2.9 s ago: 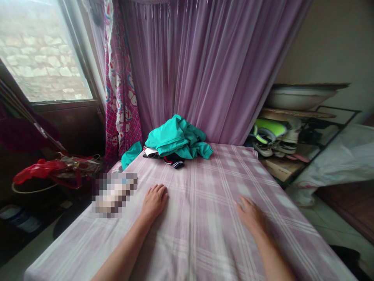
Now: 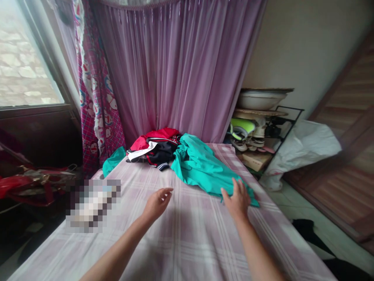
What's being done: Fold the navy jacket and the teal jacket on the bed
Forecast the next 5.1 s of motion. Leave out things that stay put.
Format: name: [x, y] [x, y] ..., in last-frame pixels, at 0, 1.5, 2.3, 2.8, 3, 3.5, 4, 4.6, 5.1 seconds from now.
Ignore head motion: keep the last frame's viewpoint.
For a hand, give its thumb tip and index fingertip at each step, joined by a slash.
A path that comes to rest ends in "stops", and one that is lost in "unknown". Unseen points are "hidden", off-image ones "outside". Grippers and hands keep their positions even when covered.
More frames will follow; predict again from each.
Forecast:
teal jacket: [206, 169] [211, 182] [202, 152] [199, 148] [174, 167] [173, 166] [173, 164] [173, 161] [173, 160]
left hand: [169, 195]/[173, 192] [184, 159]/[190, 155] [153, 114]/[155, 104] [160, 100]/[155, 95] [159, 139]/[161, 133] [155, 188]/[160, 179] [152, 171]/[155, 168] [154, 166]/[155, 163] [155, 168]/[156, 167]
right hand: [225, 188]/[234, 179] [239, 198]/[239, 191] [266, 152]/[266, 149] [260, 110]/[273, 108] [245, 141]/[249, 143] [211, 188]/[211, 190] [206, 185]/[208, 188] [207, 171]/[209, 166] [209, 161]/[211, 164]

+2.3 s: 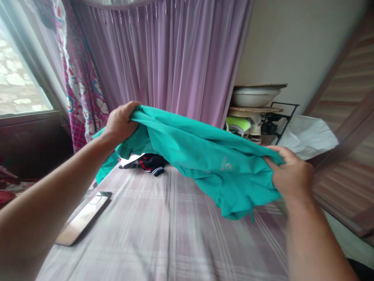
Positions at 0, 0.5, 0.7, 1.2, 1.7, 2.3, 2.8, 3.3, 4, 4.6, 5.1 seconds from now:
teal jacket: [196, 155] [193, 149] [170, 170] [168, 169] [168, 167] [168, 164] [167, 163] [171, 178] [174, 185] stops
left hand: [139, 118]/[142, 107] [148, 102]/[143, 97] [152, 143]/[153, 137] [150, 195]/[155, 185] [145, 177]/[149, 174] [147, 172]/[149, 168] [149, 174]/[150, 172] [151, 198]/[155, 196] [156, 215]/[159, 213] [151, 189]/[152, 179] [142, 133]/[140, 126]
right hand: [262, 153]/[262, 149] [253, 108]/[267, 105] [241, 141]/[245, 143] [209, 192]/[208, 193] [203, 188]/[205, 191] [204, 174]/[205, 168] [204, 164]/[207, 166] [216, 223]/[210, 208] [252, 212]/[255, 211] [231, 201]/[227, 200] [230, 203]/[227, 202]

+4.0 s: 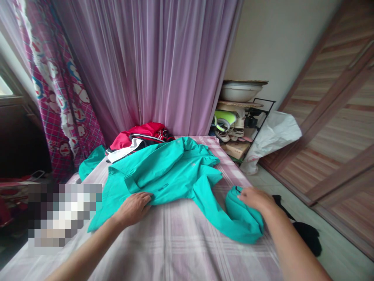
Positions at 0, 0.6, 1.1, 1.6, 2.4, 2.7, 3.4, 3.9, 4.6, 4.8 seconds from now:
teal jacket: [167, 176] [167, 178] [168, 175] [166, 176] [173, 182] [171, 183] [169, 185] [168, 185] [169, 184] [176, 182]
left hand: [150, 204]/[152, 203] [142, 181]/[143, 172] [131, 124]/[129, 117] [133, 154]/[137, 152] [149, 193]/[150, 181] [150, 193]/[150, 182] [150, 192]/[151, 182] [150, 193]/[151, 182] [155, 189]/[154, 183] [171, 182]/[171, 175]
right hand: [235, 194]/[238, 193] [218, 187]/[214, 186] [217, 188]/[214, 188] [218, 188]/[214, 187] [230, 203]/[235, 210] unknown

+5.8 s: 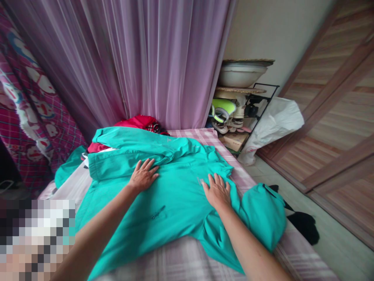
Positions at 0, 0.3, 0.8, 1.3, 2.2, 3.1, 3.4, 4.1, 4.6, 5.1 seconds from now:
teal jacket: [168, 190] [166, 191] [166, 190] [170, 185] [169, 185] [168, 184] [168, 186] [162, 188] [159, 190] [157, 192]
left hand: [156, 174]/[158, 167] [143, 156]/[146, 149] [146, 150]/[146, 145] [163, 193]/[161, 179] [163, 194]/[161, 179] [164, 194]/[162, 180] [157, 199]/[155, 188] [99, 188]/[93, 187] [91, 190]/[88, 184] [112, 171]/[114, 165]
right hand: [204, 183]/[209, 175] [205, 183]/[209, 175] [204, 184]/[209, 176] [204, 183]/[209, 175] [209, 178]/[216, 171] unknown

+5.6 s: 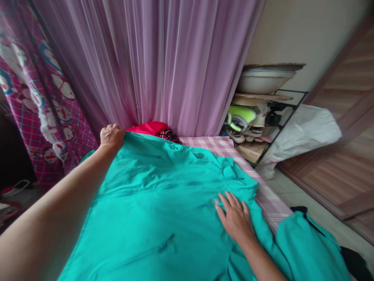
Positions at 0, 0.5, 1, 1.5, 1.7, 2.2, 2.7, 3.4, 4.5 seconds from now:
teal jacket: [167, 203] [169, 203] [172, 204] [182, 202] [180, 203] [175, 209] [180, 207] [179, 201] [178, 206]
left hand: [124, 132]/[123, 134] [123, 150]/[122, 141] [156, 226]/[153, 206] [166, 236]/[160, 212] [161, 241]/[156, 216] [151, 239]/[147, 215] [130, 240]/[130, 219] unknown
right hand: [219, 206]/[218, 195] [219, 205]/[218, 194] [249, 190]/[259, 190] [260, 193]/[264, 191] [256, 193]/[268, 190] [208, 203]/[207, 188] [227, 221]/[228, 208] [286, 251]/[282, 236] [211, 205]/[210, 191]

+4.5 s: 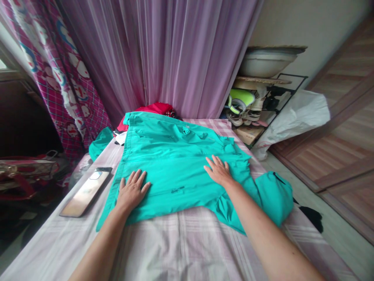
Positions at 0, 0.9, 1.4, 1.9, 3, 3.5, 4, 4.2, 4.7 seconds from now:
left hand: [148, 183]/[146, 172] [147, 183]/[144, 173] [166, 195]/[163, 179] [168, 175]/[166, 165] [141, 167]/[136, 160] [138, 166]/[131, 160] [128, 157]/[122, 158] [124, 155]/[123, 153] [133, 158]/[131, 154]
right hand: [206, 165]/[206, 158] [191, 178]/[190, 169] [178, 204]/[178, 181] [178, 204]/[178, 181] [222, 162]/[226, 157] [204, 166]/[205, 159] [205, 166]/[206, 160] [205, 163]/[206, 157] [213, 159]/[215, 153]

